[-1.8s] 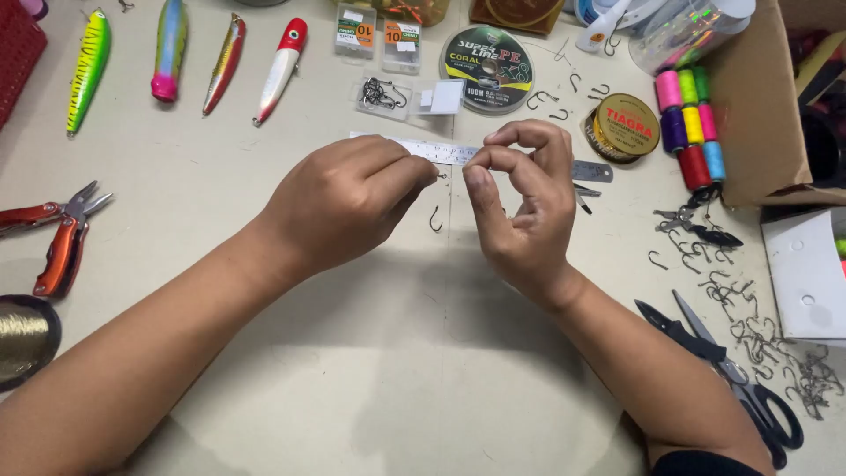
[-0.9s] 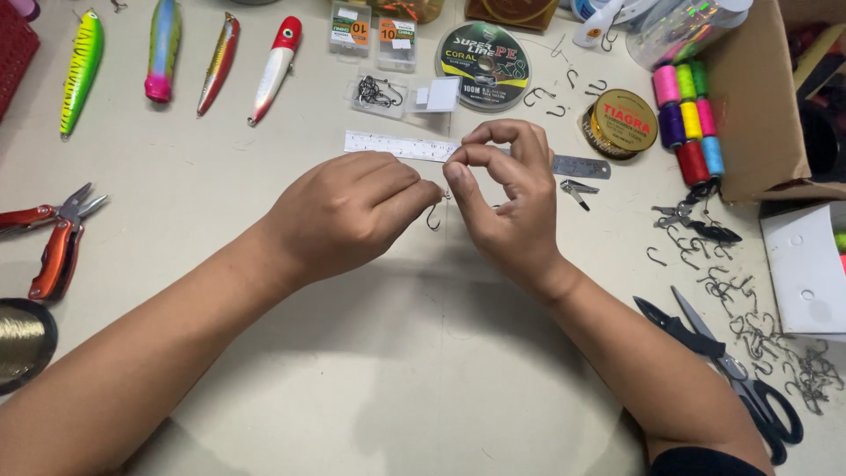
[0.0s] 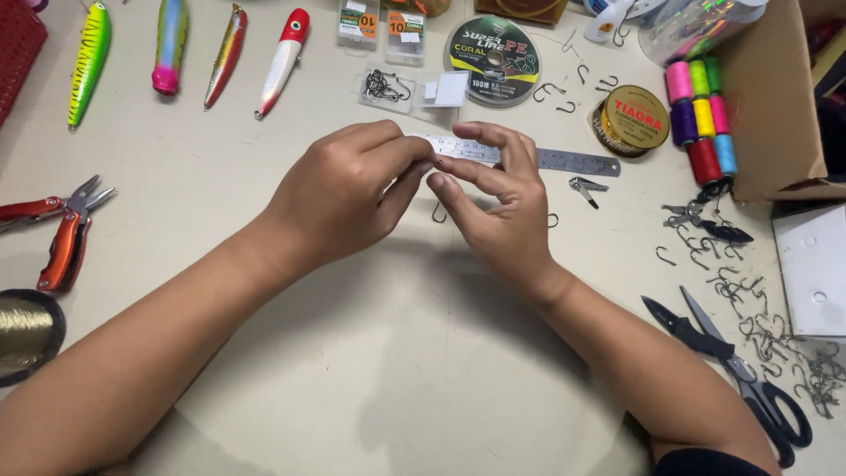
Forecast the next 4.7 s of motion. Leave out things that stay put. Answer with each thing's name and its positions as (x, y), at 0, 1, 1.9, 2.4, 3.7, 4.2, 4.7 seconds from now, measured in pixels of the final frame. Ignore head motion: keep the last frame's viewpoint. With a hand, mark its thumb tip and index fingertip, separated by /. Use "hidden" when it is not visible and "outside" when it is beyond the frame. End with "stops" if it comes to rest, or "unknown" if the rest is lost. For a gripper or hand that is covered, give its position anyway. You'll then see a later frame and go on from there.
left hand: (415, 160)/(426, 158) (422, 167)/(426, 188) (418, 157)/(422, 154) (397, 154)/(408, 172) (422, 156)/(425, 158) (425, 161)/(428, 164) (430, 159)/(432, 161)
right hand: (435, 176)/(431, 161) (469, 151)/(465, 153) (436, 178)/(435, 160) (445, 176)/(448, 178) (439, 169)/(441, 156) (436, 174)/(442, 163) (442, 176)/(442, 162)

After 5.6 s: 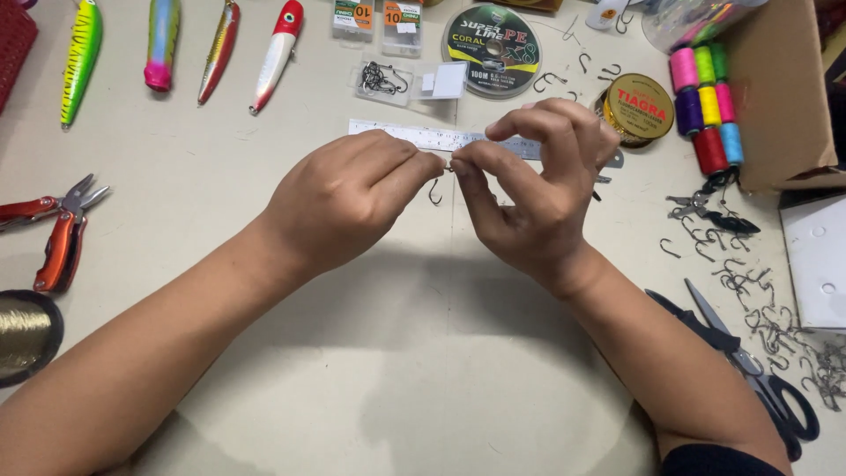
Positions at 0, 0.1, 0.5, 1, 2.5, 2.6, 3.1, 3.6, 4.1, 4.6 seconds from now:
fishing hook rig with snap swivel and thin line: (442, 178) (443, 179) (442, 180) (428, 164) (437, 171) stops
left hand: (418, 154)/(431, 163) (423, 156)/(430, 161) (429, 160)/(436, 165) (414, 137)/(413, 142) (410, 151)/(428, 157) (413, 150)/(422, 162) (418, 141)/(418, 148) (419, 145)/(418, 155) (432, 158)/(433, 163) (429, 166)/(426, 184)
right hand: (465, 146)/(471, 156) (462, 145)/(469, 148) (449, 157)/(446, 162) (456, 149)/(452, 140) (445, 165)/(448, 166) (447, 166)/(446, 168) (450, 155)/(443, 159) (449, 157)/(441, 150) (446, 163)/(448, 163) (440, 168)/(442, 161)

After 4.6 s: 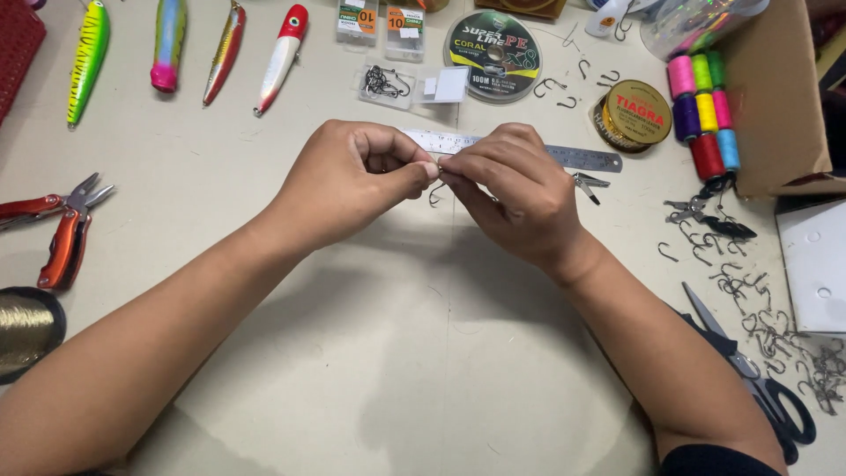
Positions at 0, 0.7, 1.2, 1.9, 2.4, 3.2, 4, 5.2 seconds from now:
left hand: (434, 169)/(430, 186) (440, 170)/(436, 183) (405, 154)/(430, 132) (419, 182)/(439, 157) (418, 183)/(440, 162) (416, 182)/(439, 168) (427, 179)/(429, 176) (410, 191)/(428, 168)
right hand: (444, 171)/(447, 163) (447, 169)/(450, 169) (438, 181)/(430, 179) (444, 175)/(438, 173) (440, 175)/(437, 174) (440, 175)/(437, 174) (435, 177)/(435, 178) (439, 177)/(437, 185)

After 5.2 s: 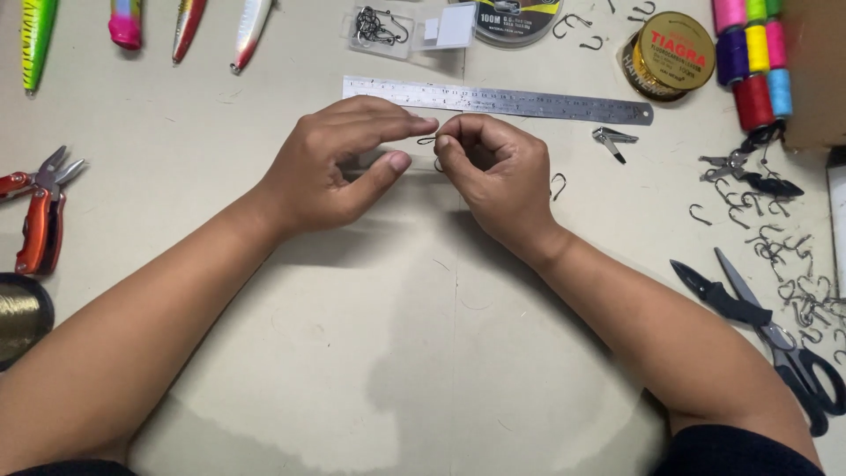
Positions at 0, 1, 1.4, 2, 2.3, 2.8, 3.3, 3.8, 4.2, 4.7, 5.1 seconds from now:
left hand: (407, 156)/(428, 128) (407, 162)/(425, 125) (410, 163)/(425, 122) (410, 164)/(425, 122) (410, 165)/(426, 121) (409, 163)/(425, 118) (410, 160)/(427, 118) (413, 157)/(432, 138) (414, 150)/(436, 133) (415, 138)/(434, 139) (429, 158)/(447, 129)

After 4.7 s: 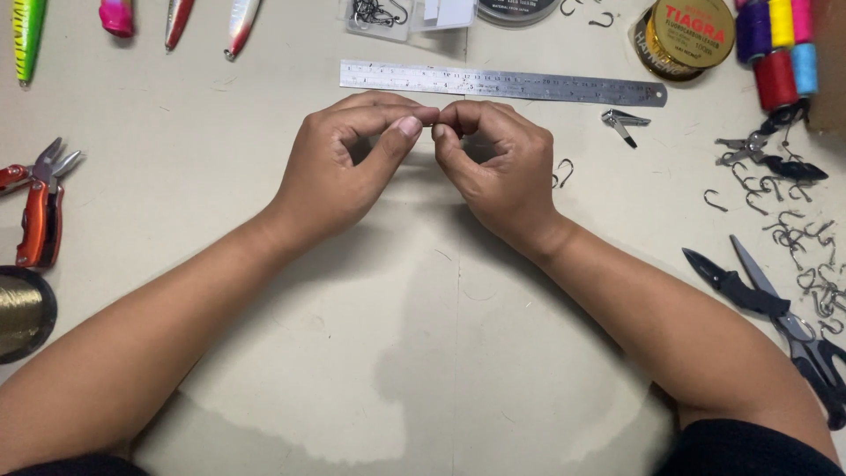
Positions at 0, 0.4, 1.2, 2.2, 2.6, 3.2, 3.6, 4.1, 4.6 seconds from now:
left hand: (415, 123)/(435, 124) (429, 144)/(448, 113) (418, 153)/(440, 120) (424, 131)/(436, 105) (432, 154)/(436, 114) (432, 150)/(435, 117) (435, 139)/(441, 120) (437, 140)/(447, 121) (429, 125)/(444, 129)

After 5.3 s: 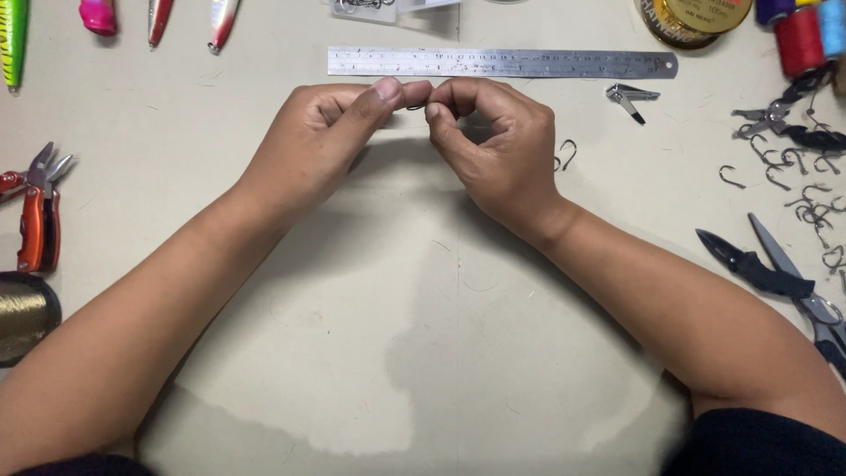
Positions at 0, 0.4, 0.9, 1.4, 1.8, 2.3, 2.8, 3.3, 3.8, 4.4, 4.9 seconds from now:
fishing hook rig with snap swivel and thin line: (419, 108) (422, 109) (425, 110) (423, 111) (423, 112) (423, 112) (426, 112) (427, 115) (459, 43) (484, 19) (476, 23)
left hand: (396, 81)/(414, 142) (402, 94)/(356, 155) (411, 104)/(436, 115) (400, 87)/(370, 161) (397, 89)/(433, 101) (397, 94)/(424, 70) (406, 101)/(421, 110) (412, 112)/(420, 108) (478, 101)/(504, 57) (513, 87)/(536, 85) (500, 90)/(516, 111)
right hand: (434, 105)/(434, 111) (437, 101)/(432, 108) (437, 101)/(436, 108) (439, 99)/(434, 111) (439, 101)/(437, 111) (438, 104)/(437, 114) (443, 103)/(441, 115) (437, 103)/(439, 120) (485, 43)/(477, 37) (515, 28)/(505, 22) (503, 37)/(496, 23)

